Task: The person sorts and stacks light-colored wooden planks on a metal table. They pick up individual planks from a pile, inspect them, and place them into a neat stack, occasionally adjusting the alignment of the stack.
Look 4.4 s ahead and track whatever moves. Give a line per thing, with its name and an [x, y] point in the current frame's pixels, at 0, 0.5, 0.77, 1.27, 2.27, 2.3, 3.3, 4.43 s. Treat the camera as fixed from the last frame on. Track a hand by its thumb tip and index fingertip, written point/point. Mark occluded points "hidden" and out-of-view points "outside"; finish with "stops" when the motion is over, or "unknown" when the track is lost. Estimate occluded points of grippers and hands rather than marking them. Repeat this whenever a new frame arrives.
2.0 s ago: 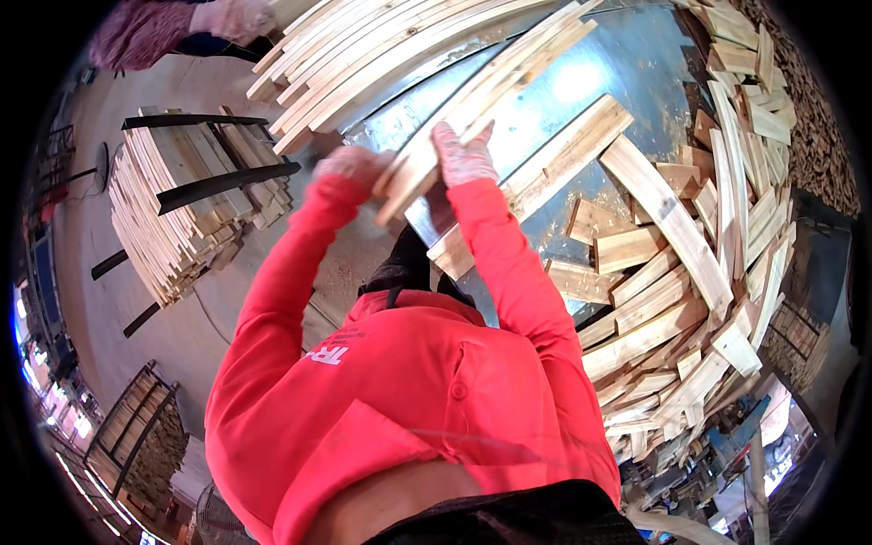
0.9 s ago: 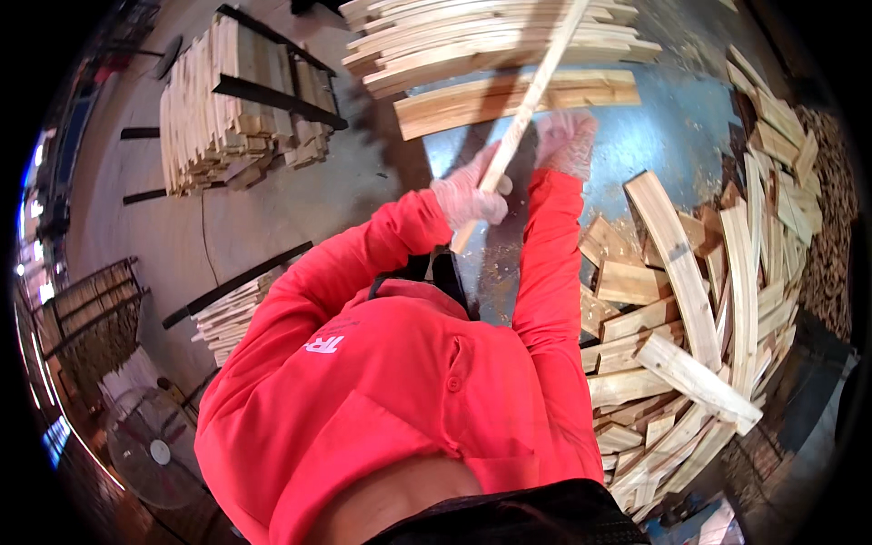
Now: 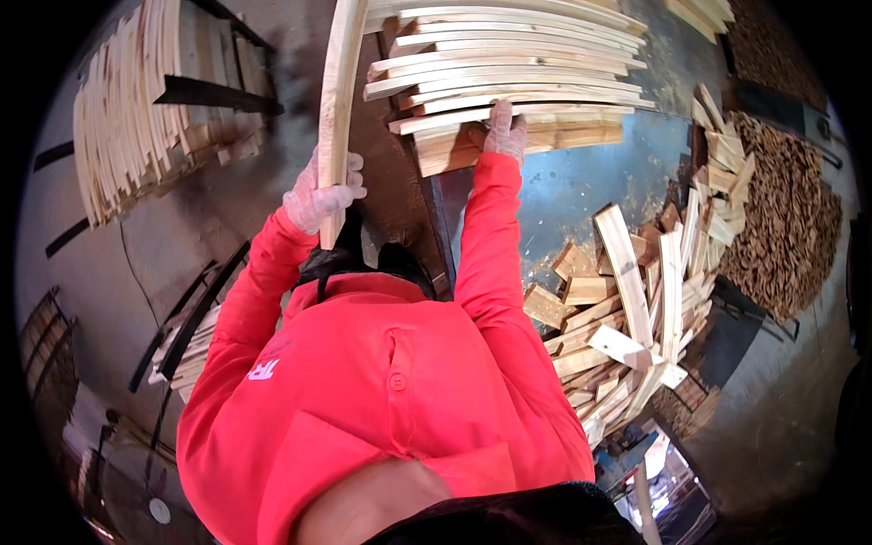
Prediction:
long pale curved plank: [338, 109] [501, 62] [586, 111] [547, 112] [381, 42] [348, 40] hidden hidden
wide pinkish wooden plank: [520, 131] [679, 219] [668, 173] [659, 196] [611, 89] [631, 88] [150, 217] hidden
left hand: [352, 195]/[350, 139] [469, 124]/[478, 131] [559, 166]/[581, 177] [525, 194]/[545, 179] outside outside [219, 184]/[192, 115] [270, 70]/[270, 48]
right hand: [506, 102]/[506, 110] [645, 253]/[648, 238] [664, 249]/[671, 234] [634, 219]/[635, 199] [587, 118]/[577, 82] [596, 116]/[588, 80] [315, 140]/[252, 101] [600, 129]/[625, 133]

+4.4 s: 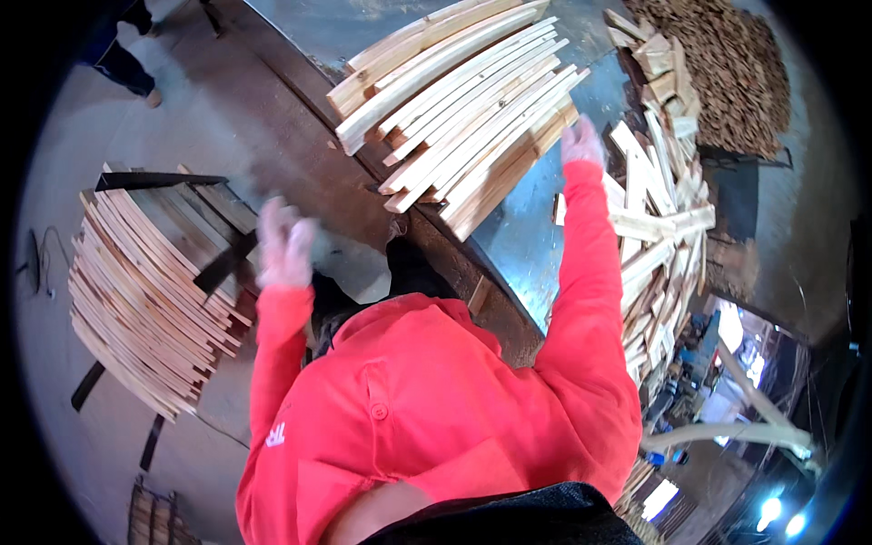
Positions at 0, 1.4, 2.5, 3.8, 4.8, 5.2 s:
narrow pale wooden plank: [507, 147] [539, 202] [608, 205] [131, 356] hidden hidden
long pale wooden plank: hidden hidden hidden hidden [638, 264] [633, 234]
left hand: [292, 229]/[272, 207] [389, 215]/[387, 218] [583, 257]/[569, 241] [147, 354]/[142, 352] [584, 301]/[583, 270] [603, 293]/[601, 289]
right hand: [566, 129]/[585, 119] [580, 77]/[578, 71] [660, 105]/[650, 98] [444, 214]/[432, 199] [646, 275]/[650, 257] [684, 251]/[704, 241]

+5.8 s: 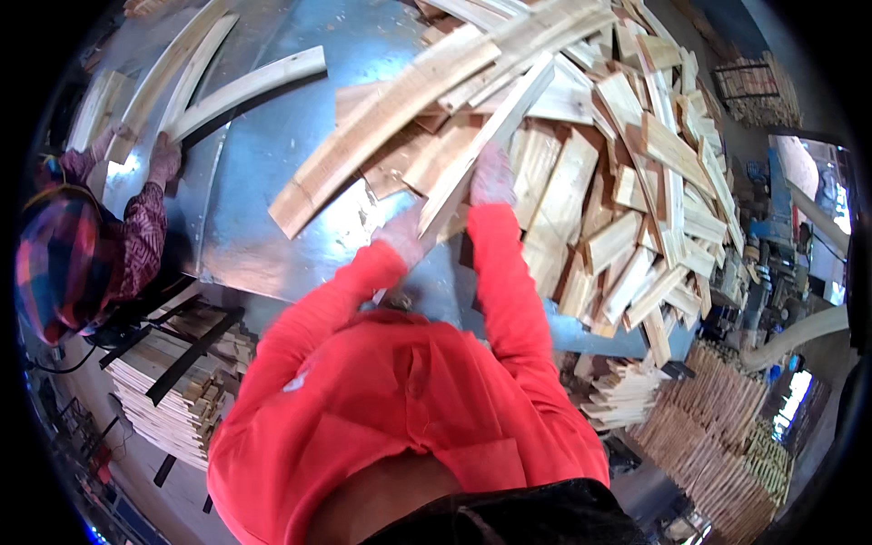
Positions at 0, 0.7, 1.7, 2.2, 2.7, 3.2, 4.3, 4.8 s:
long pale wooden plank: [480, 150] [305, 145] [306, 154] [288, 164] [254, 173] [249, 199] [214, 172] [196, 197]
long curved tan plank: [375, 123] [375, 123] [327, 157] [296, 161] [253, 177] [248, 203] [225, 176] [200, 197]
long pale wooden plank: [531, 52] [531, 52] [498, 26] [322, 155] [276, 169] [270, 196] [246, 172] [217, 191]
curved plank with knots: [556, 98] [556, 98] [556, 98] [556, 98] [441, 127] [286, 192] [269, 220] [269, 220]
left hand: [436, 242]/[419, 204] [293, 230]/[266, 193] [351, 223]/[311, 210] [334, 224]/[286, 210] [288, 232]/[238, 206] [293, 251]/[236, 218] [216, 235]/[202, 212] [226, 235]/[187, 217]
right hand: [497, 135]/[505, 132] [323, 125]/[319, 120] [411, 78]/[484, 56] [343, 246]/[351, 209] [431, 135]/[442, 124] [290, 201]/[325, 171] [236, 175]/[265, 171] [234, 230]/[239, 195]

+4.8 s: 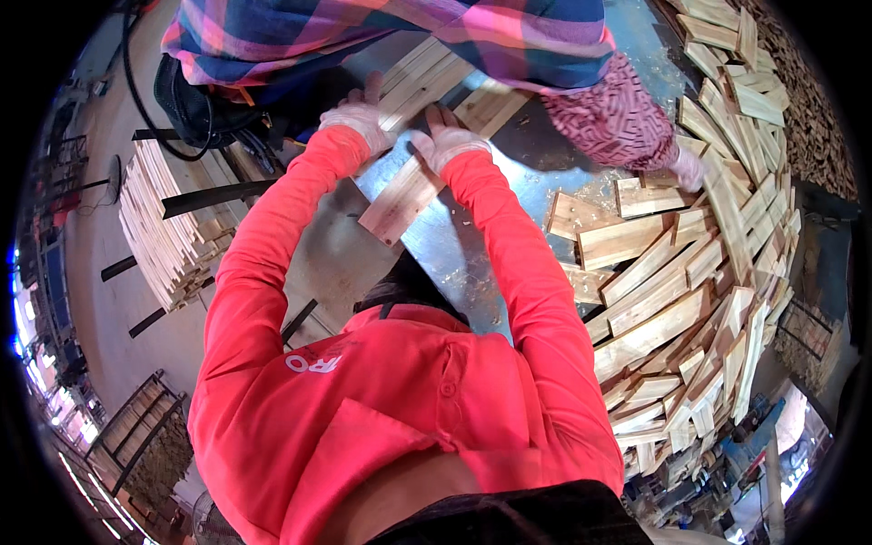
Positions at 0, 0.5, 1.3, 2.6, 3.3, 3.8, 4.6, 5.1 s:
long pale wooden plank: [411, 75] [434, 124] [432, 86] [410, 96] stops
long curved tan plank: [422, 82] [443, 130] [439, 90] [446, 167] stops
long pale wooden plank: [433, 89] [455, 136] [447, 96] [446, 166] stops
curved plank with knots: [443, 153] [443, 153] [485, 173] [185, 277] hidden hidden hidden hidden
wide yellowish wooden plank: hidden hidden hidden hidden hidden hidden [564, 318] [565, 264]
long curved tan plank: hidden hidden hidden hidden hidden hidden [623, 382] [628, 319]
left hand: [399, 132]/[372, 78] [412, 155]/[414, 145] [415, 137]/[402, 87] [296, 317]/[270, 293] [166, 266]/[171, 263] [161, 227]/[158, 221] [537, 365]/[537, 348] [541, 323]/[542, 306]
right hand: [412, 136]/[436, 107] [431, 146]/[467, 134] [458, 161]/[527, 153] [323, 348]/[291, 318] [315, 304]/[316, 285] [516, 312]/[553, 312] [634, 370]/[670, 369] [570, 381]/[616, 379]

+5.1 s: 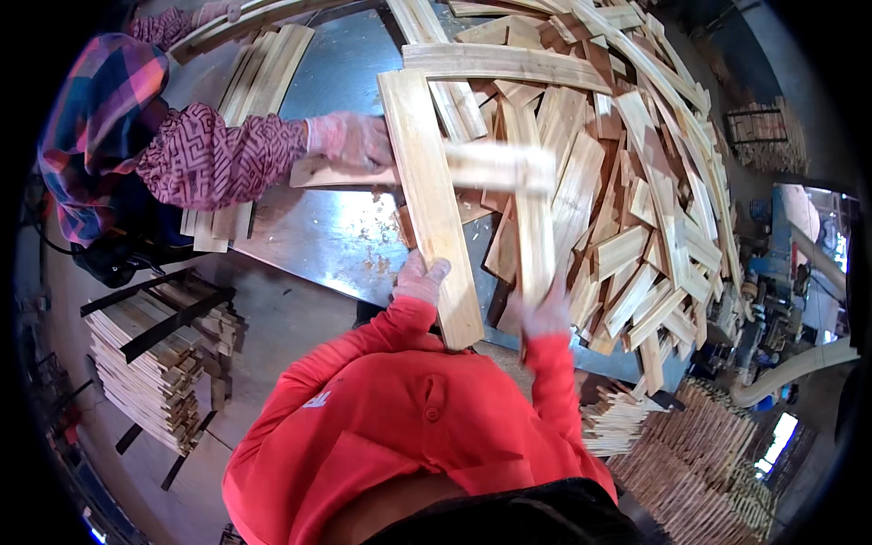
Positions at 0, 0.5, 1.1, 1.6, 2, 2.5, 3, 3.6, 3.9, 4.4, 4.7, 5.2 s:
long pale wooden plank: [232, 102] [232, 102] [232, 102] [232, 102] [232, 102] [232, 102] [232, 102] [232, 102] [232, 102] [204, 152] [201, 127] [174, 84]
long curved tan plank: [251, 102] [251, 102] [251, 102] [251, 102] [251, 102] [251, 102] [251, 102] [251, 102] [251, 102] [224, 147] [215, 126] [181, 86]
long pale wooden plank: [270, 102] [270, 102] [270, 102] [270, 102] [270, 102] [270, 102] [270, 102] [270, 102] [270, 102] [250, 139] [225, 122] [187, 87]
wide yellowish wooden plank: [429, 198] [455, 188] [494, 207] [463, 235] [459, 205] [449, 264] [345, 208] [283, 231] [287, 222] [246, 140] [177, 109] [181, 77]
long curved tan plank: [531, 204] [685, 279] [440, 202] [443, 221] [463, 196] [421, 250] [357, 196] [299, 240] [305, 210] [271, 139] [204, 113] [193, 81]
wide orange-tan plank: hidden [540, 172] [542, 174] [525, 256] [500, 256] [516, 245] [444, 229] [405, 173] stops
left hand: [446, 263]/[439, 248] [462, 247]/[459, 227] [455, 263]/[443, 245] [452, 249]/[436, 242] [478, 235]/[466, 237] [413, 241]/[409, 241] [340, 270]/[305, 245] [294, 250]/[270, 230] [322, 213]/[319, 203] [188, 165]/[168, 174] [211, 163]/[204, 169] [204, 182]/[180, 145]
right hand: [516, 299]/[566, 267] [582, 368]/[642, 358] [507, 189]/[554, 175] [534, 289]/[534, 267] [474, 316]/[526, 271] [547, 254]/[495, 219] [473, 236]/[425, 222] [366, 283]/[377, 240] [334, 245]/[330, 225] [284, 205]/[328, 164] [240, 198]/[269, 161] [211, 218]/[220, 194]

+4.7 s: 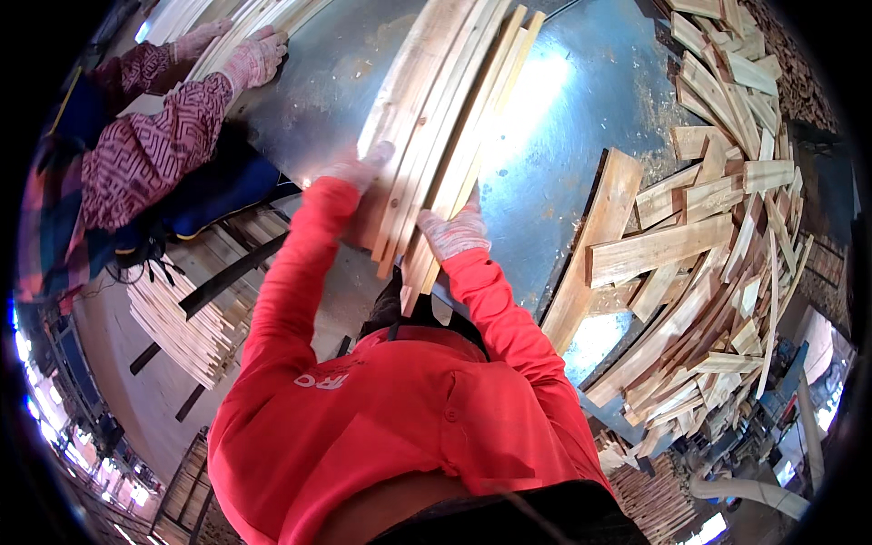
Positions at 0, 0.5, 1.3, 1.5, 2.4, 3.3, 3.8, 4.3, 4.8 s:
long pale wooden plank: [402, 109] [409, 49] outside outside hidden hidden hidden hidden hidden
long curved tan plank: [422, 116] [430, 47] outside outside hidden hidden hidden hidden hidden
long pale wooden plank: [440, 120] [435, 58] [396, 8] [396, 8] hidden hidden hidden hidden hidden
wide yellowish wooden plank: [466, 143] [454, 57] [412, 10] [412, 10] hidden hidden hidden hidden hidden
long curved tan plank: [478, 147] [464, 63] [426, 17] [426, 17] hidden hidden hidden hidden hidden
wide orange-tan plank: [593, 245] [593, 245] [548, 192] [585, 148] outside outside hidden hidden hidden
flat light tan plank: [664, 248] [664, 248] [664, 248] [664, 248] [664, 248] [685, 236] [617, 204] [572, 230] [565, 239]
long tan wooden plank: hidden hidden hidden hidden hidden hidden [671, 241] [656, 224] [633, 328]
left hand: [381, 143]/[354, 134] [372, 170]/[341, 102] [390, 186]/[395, 158] [472, 201]/[486, 141] [365, 73]/[349, 72] [566, 100]/[563, 90] [602, 202]/[607, 228] [555, 198]/[583, 230] [552, 257]/[549, 235]
right hand: [420, 213]/[460, 177] [368, 217]/[377, 181] [518, 324]/[530, 273] [614, 250]/[553, 213] [574, 221]/[577, 211] [601, 238]/[640, 263] [644, 240]/[681, 255] [631, 221]/[675, 231] [613, 396]/[612, 348]

